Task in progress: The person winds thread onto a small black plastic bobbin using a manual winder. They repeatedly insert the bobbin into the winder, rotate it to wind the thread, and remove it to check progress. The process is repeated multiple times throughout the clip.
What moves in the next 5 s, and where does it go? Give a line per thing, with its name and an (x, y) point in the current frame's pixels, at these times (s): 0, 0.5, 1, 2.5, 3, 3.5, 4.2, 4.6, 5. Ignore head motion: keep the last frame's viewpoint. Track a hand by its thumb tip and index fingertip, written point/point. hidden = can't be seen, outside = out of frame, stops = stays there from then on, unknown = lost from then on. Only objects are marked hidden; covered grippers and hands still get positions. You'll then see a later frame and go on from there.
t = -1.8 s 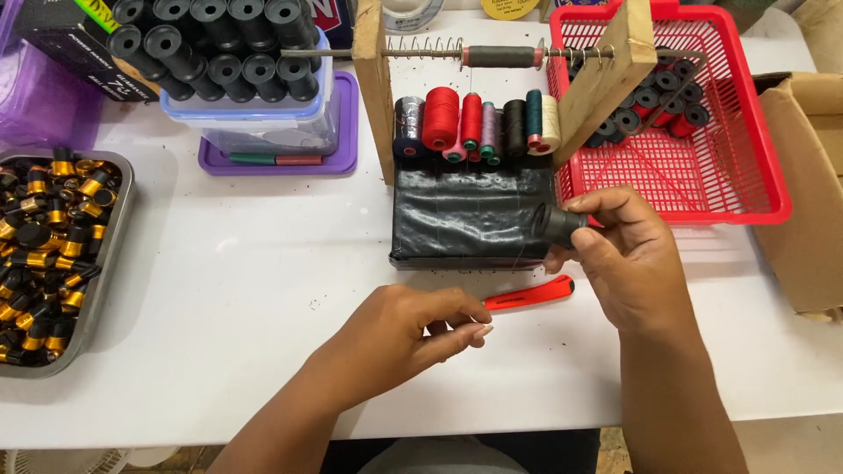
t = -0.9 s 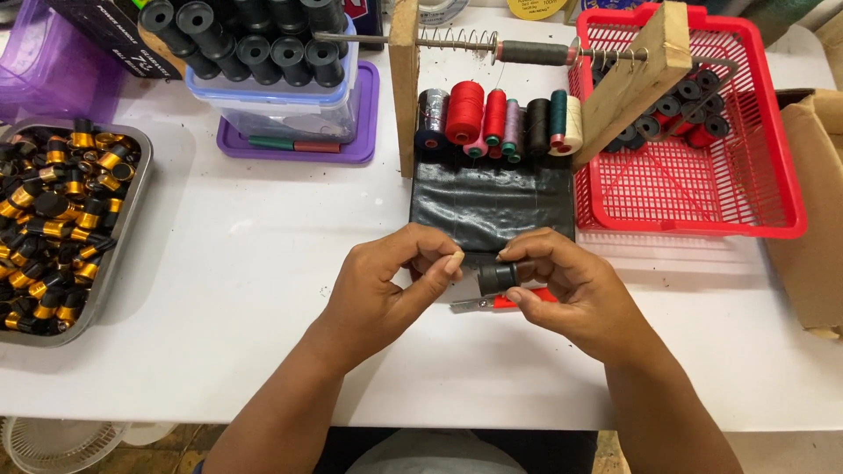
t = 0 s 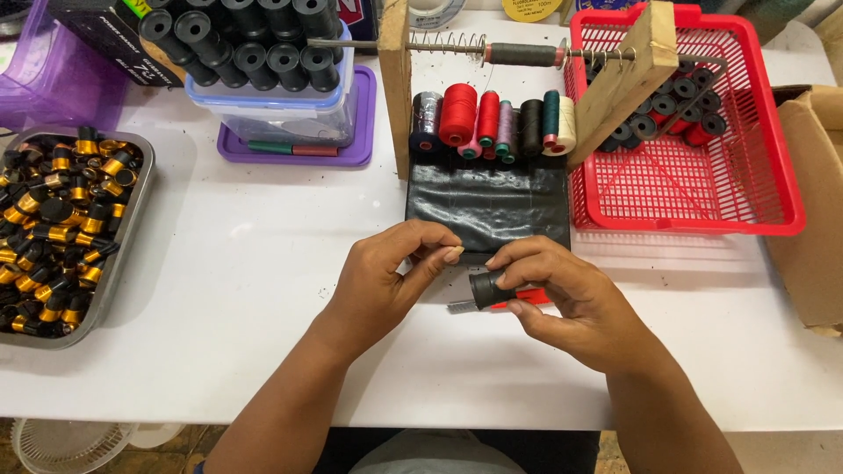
black plastic bobbin: (494, 288) (504, 297) (577, 287) (495, 288) (530, 315) (594, 234) (520, 251) (496, 281) (496, 292)
left hand: (454, 248)/(458, 246) (456, 249)/(463, 246) (473, 290)/(487, 253) (449, 251)/(457, 252) (456, 246)/(462, 248) (488, 321)/(503, 299) (476, 303)/(482, 301) (450, 259)/(454, 260) (449, 242)/(453, 244)
right hand: (510, 306)/(498, 285) (527, 315)/(516, 301) (613, 301)/(610, 275) (506, 306)/(501, 274) (547, 326)/(537, 295) (622, 244)/(621, 221) (525, 269)/(528, 241) (507, 298)/(503, 264) (508, 310)/(499, 280)

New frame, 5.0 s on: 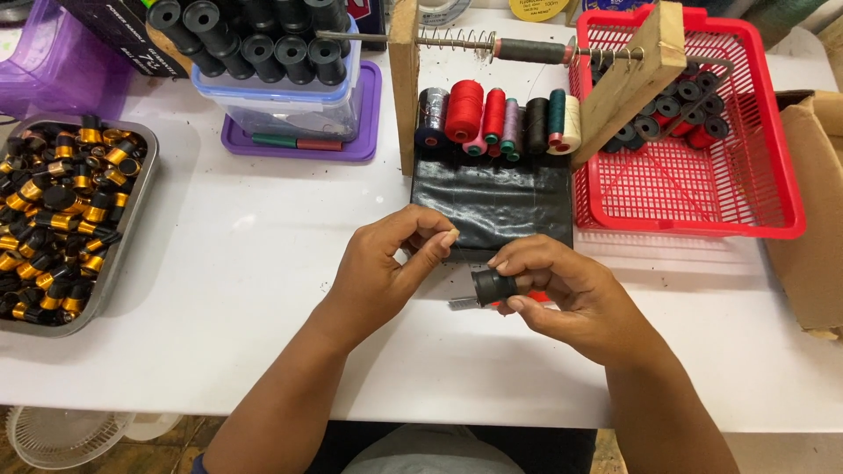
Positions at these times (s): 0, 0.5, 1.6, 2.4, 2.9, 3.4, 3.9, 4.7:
black plastic bobbin: (497, 286) (529, 303) (531, 243) (494, 280) (493, 289) (500, 302) (603, 294) (526, 249)
left hand: (451, 235)/(455, 237) (460, 241)/(463, 241) (480, 326)/(488, 328) (442, 242)/(450, 253) (441, 232)/(448, 243) (441, 228)/(451, 239) (470, 264)/(476, 260) (470, 305)/(472, 314)
right hand: (507, 304)/(500, 274) (547, 316)/(543, 296) (544, 256)/(548, 234) (502, 296)/(499, 267) (505, 302)/(498, 273) (515, 319)/(508, 295) (643, 304)/(633, 275) (539, 262)/(540, 241)

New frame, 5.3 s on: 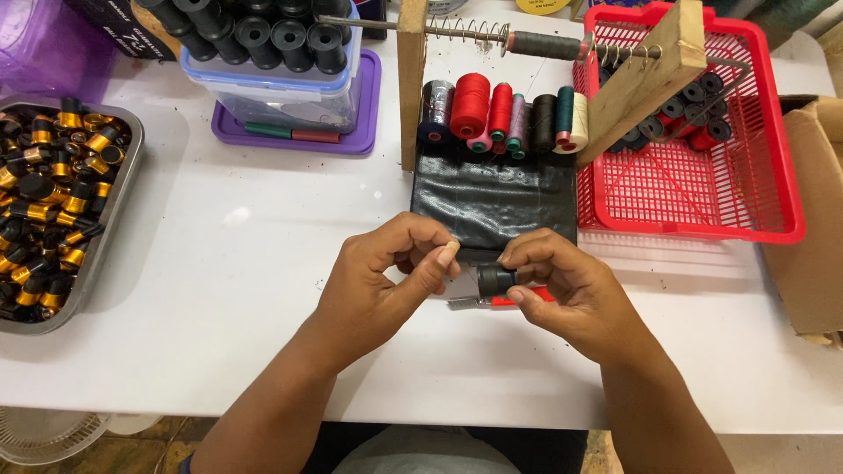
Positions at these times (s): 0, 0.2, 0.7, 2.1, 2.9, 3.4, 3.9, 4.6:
black plastic bobbin: (498, 279) (497, 288) (503, 303) (553, 240) (503, 282) (500, 306) (529, 333) (568, 244)
left hand: (449, 255)/(452, 257) (449, 245)/(455, 246) (449, 234)/(455, 233) (486, 340)/(491, 345) (454, 260)/(462, 262) (456, 257)/(461, 254) (462, 258)/(467, 261) (490, 344)/(498, 332)
right hand: (510, 294)/(506, 269) (510, 304)/(507, 272) (516, 320)/(511, 288) (568, 250)/(573, 228) (517, 303)/(511, 274) (513, 331)/(502, 298) (549, 353)/(543, 319) (594, 249)/(586, 232)

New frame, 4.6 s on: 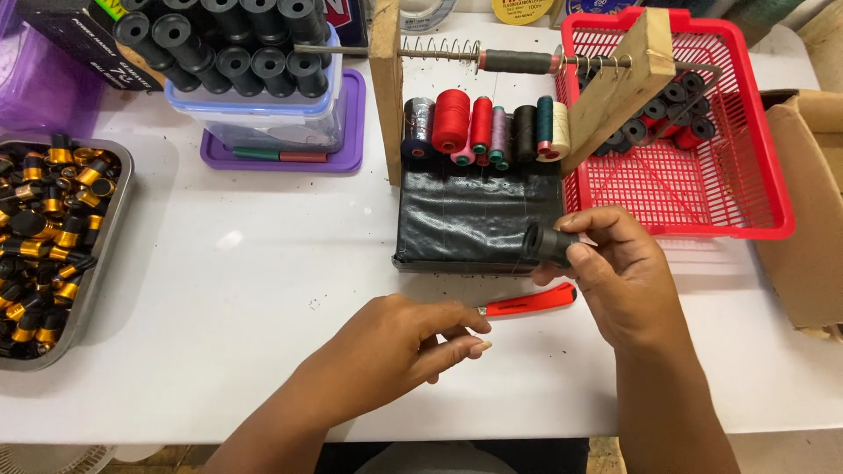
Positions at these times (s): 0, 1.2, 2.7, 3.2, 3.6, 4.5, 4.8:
black plastic bobbin: (551, 245) (476, 295) (585, 288) (539, 240) (504, 253) (476, 287) (476, 289)
left hand: (476, 349)/(485, 336) (430, 262)/(434, 264) (468, 305)/(474, 283) (480, 350)/(480, 349) (460, 317)/(462, 323) (432, 251)/(436, 253) (432, 249)/(440, 256)
right hand: (575, 249)/(567, 232) (489, 315)/(484, 279) (620, 307)/(618, 274) (559, 252)/(555, 226) (517, 265)/(516, 243) (487, 304)/(480, 272) (487, 309)/(478, 277)

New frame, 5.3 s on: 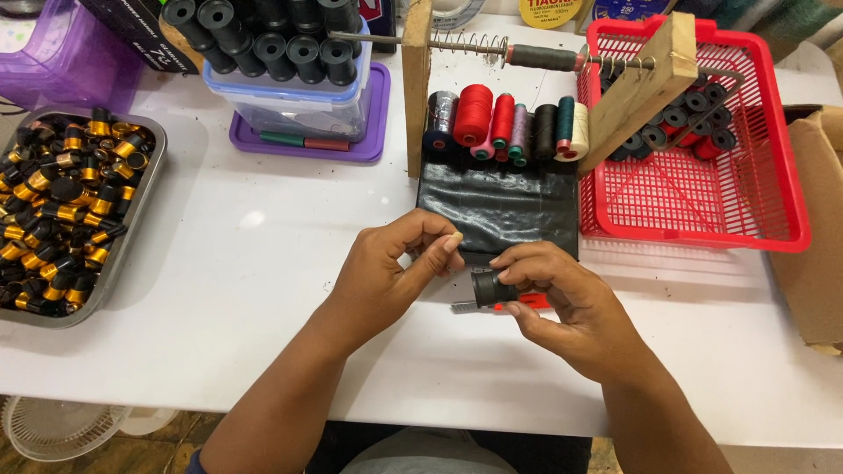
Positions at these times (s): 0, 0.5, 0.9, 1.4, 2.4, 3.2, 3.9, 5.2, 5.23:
black plastic bobbin: (495, 287) (497, 292) (550, 307) (570, 244) (495, 283) (529, 328) (594, 247) (499, 286) (499, 287)
left hand: (454, 241)/(460, 248) (454, 239)/(460, 243) (468, 262)/(469, 264) (493, 344)/(499, 328) (453, 262)/(449, 276) (457, 245)/(456, 254) (492, 368)/(501, 337) (447, 247)/(454, 252) (446, 245)/(453, 250)
right hand: (507, 310)/(499, 279) (510, 313)/(501, 284) (576, 324)/(574, 294) (588, 260)/(592, 230) (513, 300)/(506, 285) (552, 340)/(545, 312) (619, 251)/(618, 234) (511, 302)/(510, 267) (511, 303)/(510, 269)

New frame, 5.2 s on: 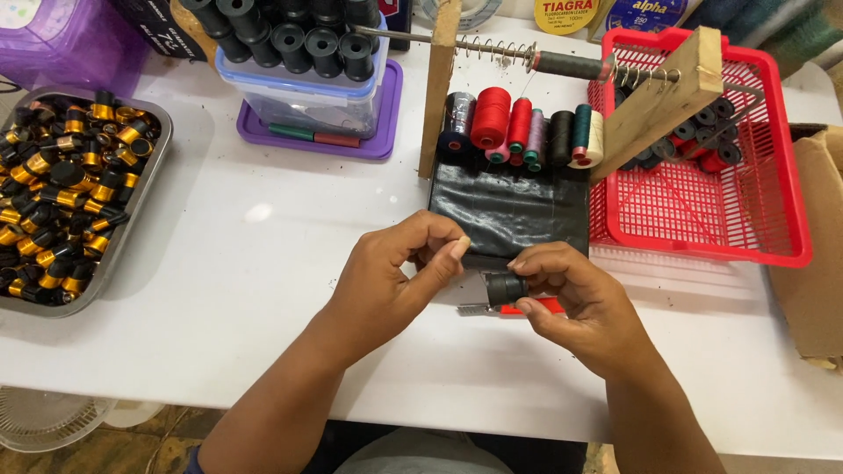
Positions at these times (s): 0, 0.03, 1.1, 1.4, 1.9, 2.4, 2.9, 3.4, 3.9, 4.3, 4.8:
black plastic bobbin: (507, 287) (508, 288) (520, 303) (553, 316) (645, 262) (596, 233) (545, 248) (510, 277) (507, 278) (506, 287) (514, 292)
left hand: (462, 247)/(468, 252) (461, 244)/(467, 249) (464, 239)/(466, 242) (468, 243)/(469, 247) (503, 296)/(515, 244) (519, 339)/(532, 316) (505, 306)/(504, 309) (480, 261)/(476, 264) (474, 256)/(471, 260) (478, 242)/(479, 243) (479, 247)/(482, 242)
right hand: (518, 304)/(520, 269) (518, 305)/(519, 270) (537, 323)/(536, 293) (574, 334)/(577, 300) (675, 276)/(674, 246) (617, 245)/(614, 223) (558, 265)/(563, 241) (524, 295)/(526, 266) (519, 297)/(520, 266) (518, 309)/(516, 275) (531, 311)/(530, 296)

